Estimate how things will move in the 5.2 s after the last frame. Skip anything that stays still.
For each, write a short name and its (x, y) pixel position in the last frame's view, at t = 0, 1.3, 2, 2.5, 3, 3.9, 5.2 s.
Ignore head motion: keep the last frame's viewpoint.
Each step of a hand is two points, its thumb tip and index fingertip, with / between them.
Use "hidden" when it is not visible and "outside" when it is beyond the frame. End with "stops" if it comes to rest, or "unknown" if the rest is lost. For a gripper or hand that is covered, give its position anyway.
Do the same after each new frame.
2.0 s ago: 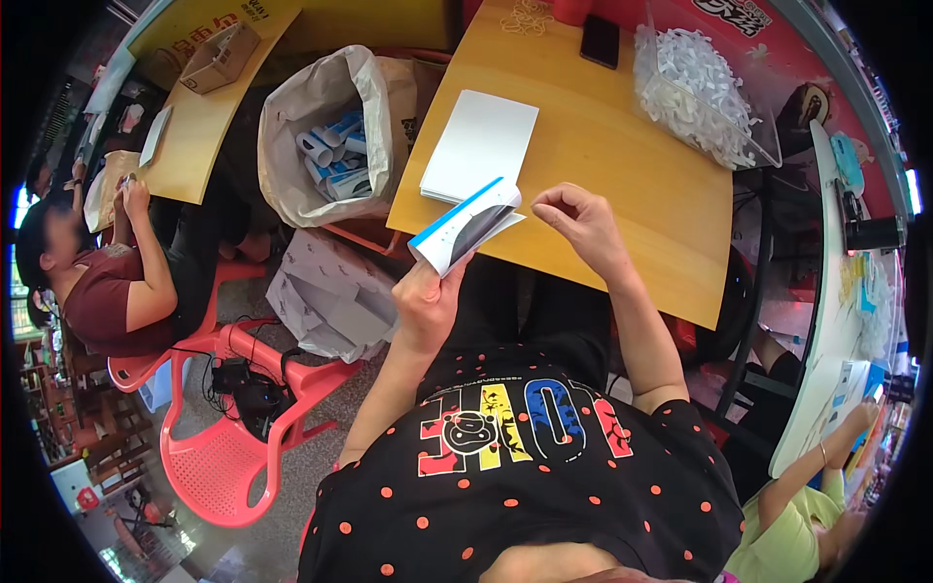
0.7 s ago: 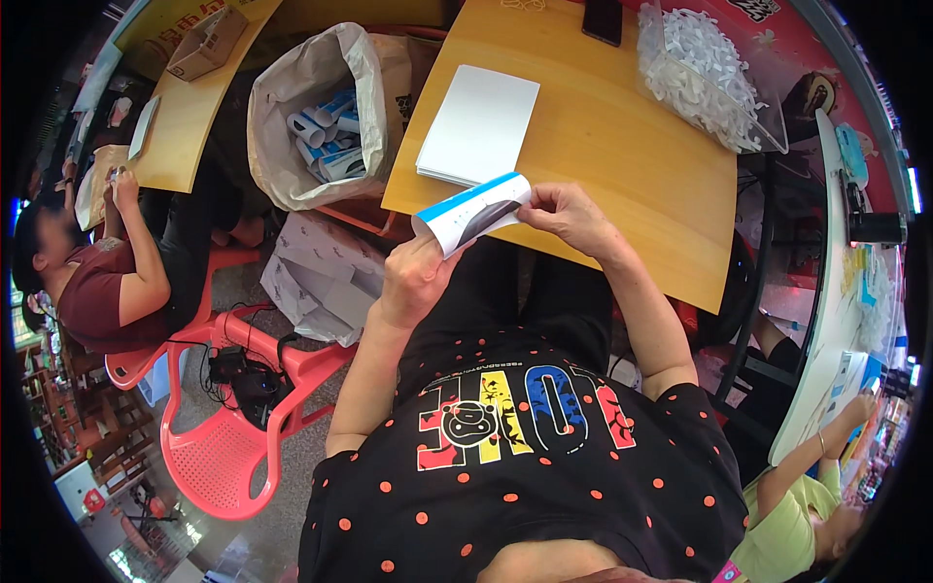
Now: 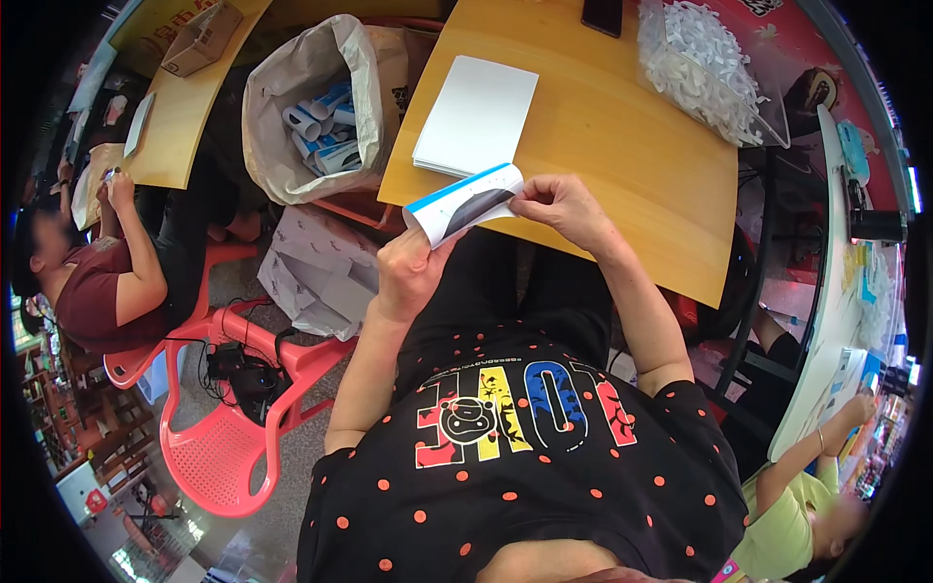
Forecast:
printed umbrella paper sleeve: (465, 204) (458, 209) (467, 210) (467, 212) (458, 206) (478, 183) (490, 199)
white adhesive backing strip: hidden hidden hidden (504, 218) (613, 171) hidden hidden
left hand: (456, 230)/(456, 216) (451, 240)/(449, 225) (456, 241)/(453, 224) (457, 244)/(459, 227) (449, 232)/(451, 211) (451, 195)/(462, 186) (480, 206)/(476, 197)
right hand: (512, 202)/(516, 207) (521, 213)/(523, 218) (517, 211)/(515, 208) (522, 225)/(524, 235) (690, 199)/(686, 199) (545, 194)/(548, 186) (530, 195)/(518, 194)

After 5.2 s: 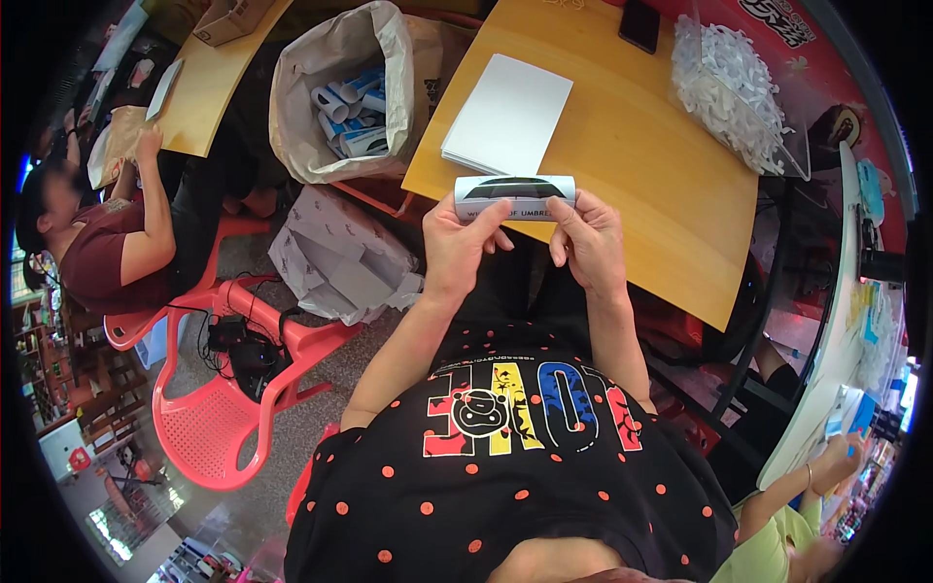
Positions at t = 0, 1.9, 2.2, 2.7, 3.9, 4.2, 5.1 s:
printed umbrella paper sleeve: (507, 114) (504, 120) (486, 175) (521, 238) (524, 306) (514, 308) (465, 307)
left hand: (505, 205)/(501, 195) (428, 223)/(435, 215) (409, 178)/(462, 183) (468, 253)/(502, 243) (475, 320)/(503, 300) (485, 321)/(495, 306) (451, 307)/(468, 298)
right hand: (555, 198)/(543, 197) (531, 188)/(528, 181) (536, 237)/(529, 227) (582, 230)/(576, 231) (571, 293)/(578, 293) (565, 295)/(569, 292) (528, 298)/(529, 286)

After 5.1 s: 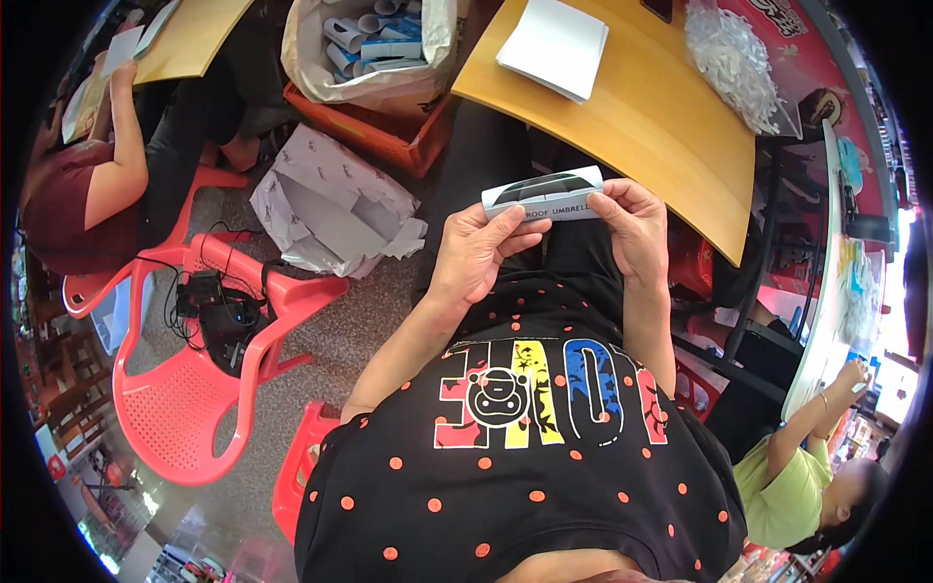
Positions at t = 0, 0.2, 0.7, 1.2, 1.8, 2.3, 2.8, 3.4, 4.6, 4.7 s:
printed umbrella paper sleeve: (542, 195) (533, 198) (544, 203) (566, 163) (596, 89) (597, 86) (604, 92) (604, 104) (598, 116) (598, 117)
left hand: (514, 206)/(530, 199) (506, 209)/(521, 201) (516, 214)/(532, 203) (545, 178)/(555, 167) (586, 112)/(587, 97) (592, 110)/(591, 93) (606, 114)/(602, 98) (600, 125)/(601, 109) (594, 137)/(596, 123) (593, 139)/(596, 124)
right hand: (596, 197)/(595, 187) (585, 197)/(581, 187) (592, 203)/(589, 194) (614, 165)/(607, 158) (639, 121)/(646, 113) (634, 116)/(647, 116) (641, 122)/(650, 119) (655, 120)/(646, 122) (639, 135)/(631, 138) (637, 138)/(630, 141)

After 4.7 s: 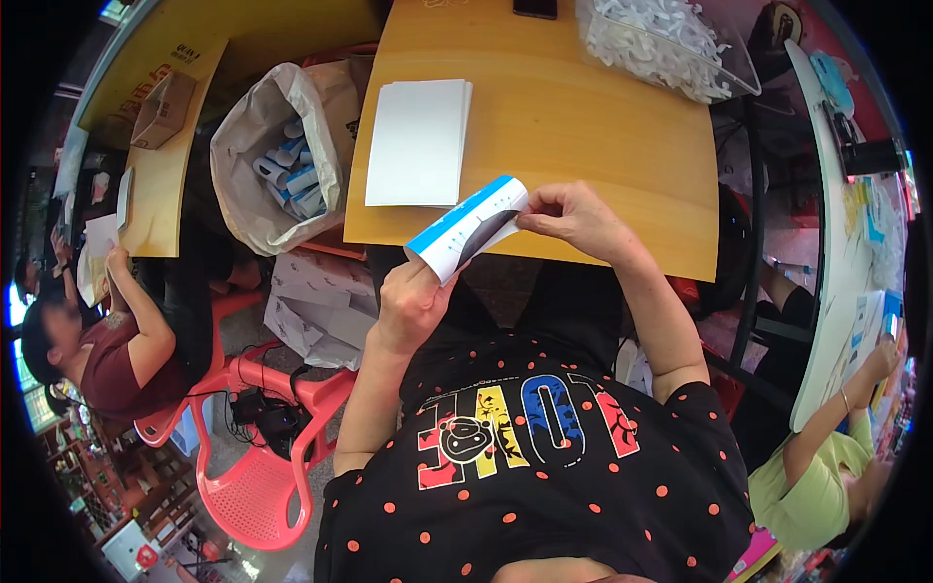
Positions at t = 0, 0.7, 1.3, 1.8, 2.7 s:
printed umbrella paper sleeve: (468, 226) (474, 215) (465, 213) (469, 209) (487, 217)
left hand: (462, 262)/(458, 247) (464, 250)/(474, 232) (437, 230)/(452, 218) (437, 223)/(452, 214) (469, 230)/(474, 223)
right hand: (524, 221)/(525, 220) (543, 327)/(546, 325) (710, 18)/(722, 8) (533, 216)/(537, 209) (514, 220)/(514, 208)

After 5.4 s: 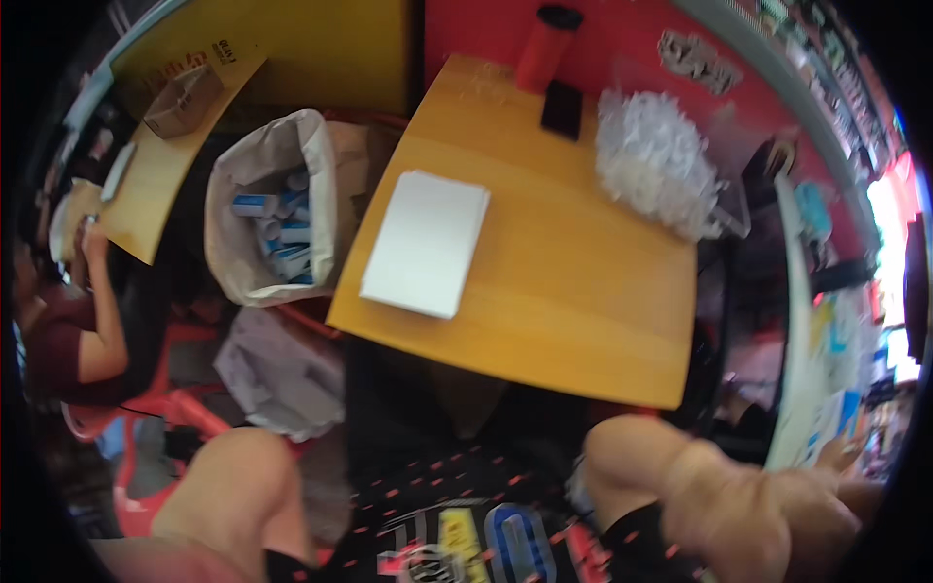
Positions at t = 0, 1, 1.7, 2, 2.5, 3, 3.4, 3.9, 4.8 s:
printed umbrella paper sleeve: (426, 242) (424, 242) (443, 383) (474, 373) (479, 346) (473, 342) (474, 347) (473, 352) (465, 353)
right hand: outside (456, 311)/(453, 303) (523, 392)/(517, 391) (525, 351)/(516, 348) (538, 343)/(542, 341) (528, 338)/(537, 334) (525, 344)/(528, 339) (523, 347)/(530, 345) (505, 353)/(499, 345)

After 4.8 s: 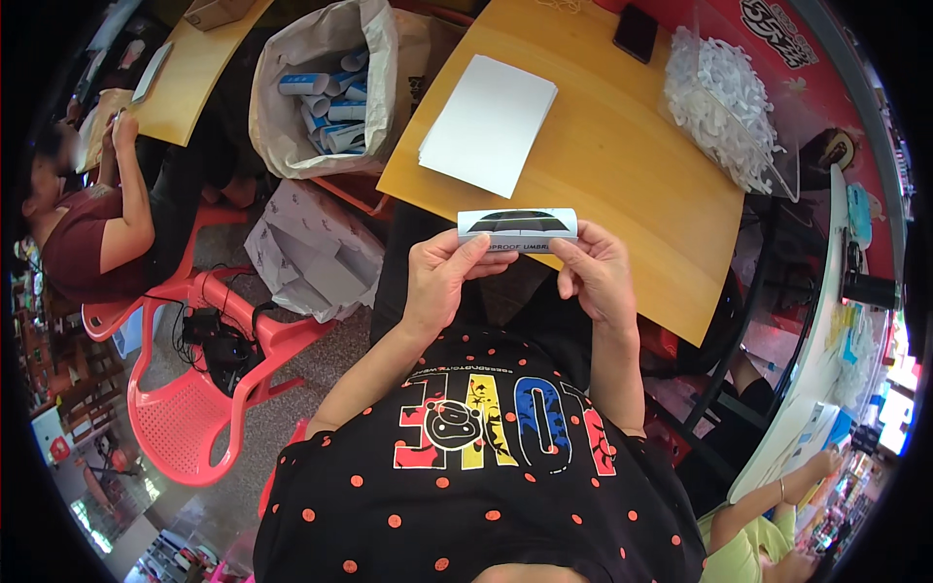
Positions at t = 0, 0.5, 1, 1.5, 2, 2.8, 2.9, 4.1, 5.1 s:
left hand: (482, 236)/(500, 230) (495, 234)/(513, 230) (499, 234)/(513, 233) (491, 241)/(501, 228) (501, 247)/(507, 230) (500, 251)/(501, 233) (500, 251)/(500, 234) (489, 258)/(488, 240) (501, 261)/(498, 244)
right hand: (558, 239)/(552, 231) (564, 235)/(557, 227) (558, 239)/(551, 231) (563, 252)/(568, 243) (561, 252)/(567, 247) (560, 244)/(568, 243) (561, 245)/(568, 243) (562, 248)/(559, 250) (560, 249)/(570, 248)

